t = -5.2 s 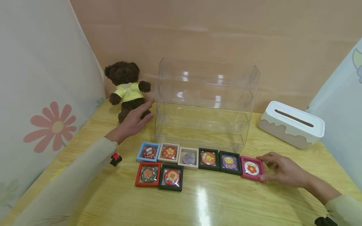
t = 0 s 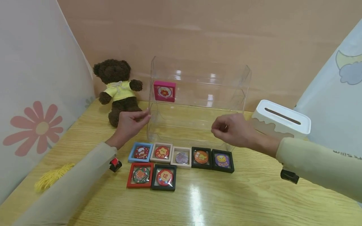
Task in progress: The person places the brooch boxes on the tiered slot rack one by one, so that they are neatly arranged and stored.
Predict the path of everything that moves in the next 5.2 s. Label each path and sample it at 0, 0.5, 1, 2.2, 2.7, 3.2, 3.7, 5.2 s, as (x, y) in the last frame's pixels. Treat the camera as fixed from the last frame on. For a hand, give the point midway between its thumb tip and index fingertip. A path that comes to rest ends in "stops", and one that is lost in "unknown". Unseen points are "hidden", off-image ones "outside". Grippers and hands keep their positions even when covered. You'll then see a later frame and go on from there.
black brooch box with purple and yellow badge: (222, 161) (222, 161) (222, 160) (225, 163) (225, 164) (224, 166) (225, 166) (236, 146)
right hand: (217, 132) (235, 164) (235, 161) (236, 162) (236, 165) (239, 168) (235, 164) (254, 149)

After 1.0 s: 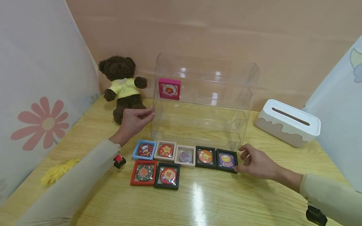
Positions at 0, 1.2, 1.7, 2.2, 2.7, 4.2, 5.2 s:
black brooch box with purple and yellow badge: (227, 161) (229, 164) (230, 165) (229, 167) (230, 167) (242, 146) (222, 103)
right hand: (241, 161) (241, 162) (241, 165) (244, 169) (240, 165) (261, 150) (241, 106)

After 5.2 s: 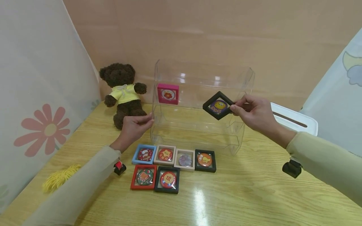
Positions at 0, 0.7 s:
black brooch box with purple and yellow badge: (219, 105) (202, 91)
right hand: (238, 109) (218, 91)

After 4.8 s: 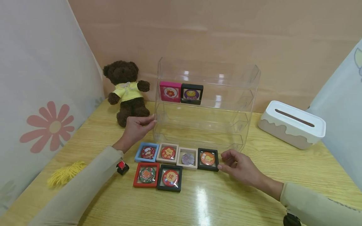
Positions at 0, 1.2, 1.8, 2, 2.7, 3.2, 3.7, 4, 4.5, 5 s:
black brooch box with orange badge: (208, 159) (211, 162) (213, 161) (213, 162) (216, 159) (218, 155) (220, 143) (219, 136) (221, 119) (221, 101)
right hand: (224, 165) (223, 163) (223, 165) (223, 165) (228, 161) (234, 160) (237, 149) (237, 140) (237, 121) (239, 100)

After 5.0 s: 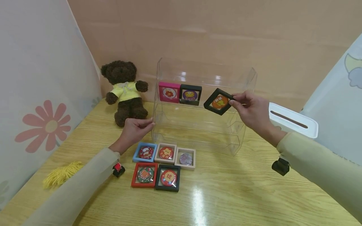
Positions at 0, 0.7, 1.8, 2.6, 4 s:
black brooch box with orange badge: (219, 102) (217, 90) (213, 96) stops
right hand: (236, 101) (234, 88) (227, 93) (225, 94) (220, 112)

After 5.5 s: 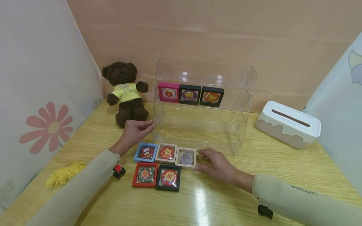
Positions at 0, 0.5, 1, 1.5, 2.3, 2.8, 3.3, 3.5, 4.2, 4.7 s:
beige brooch box with lavender badge: (186, 158) (186, 158) (186, 157) (186, 158) (189, 158) (192, 157) (195, 151) (197, 150) (214, 136) (226, 122)
right hand: (199, 161) (197, 159) (196, 158) (196, 158) (200, 160) (204, 159) (209, 155) (212, 153) (230, 136) (244, 120)

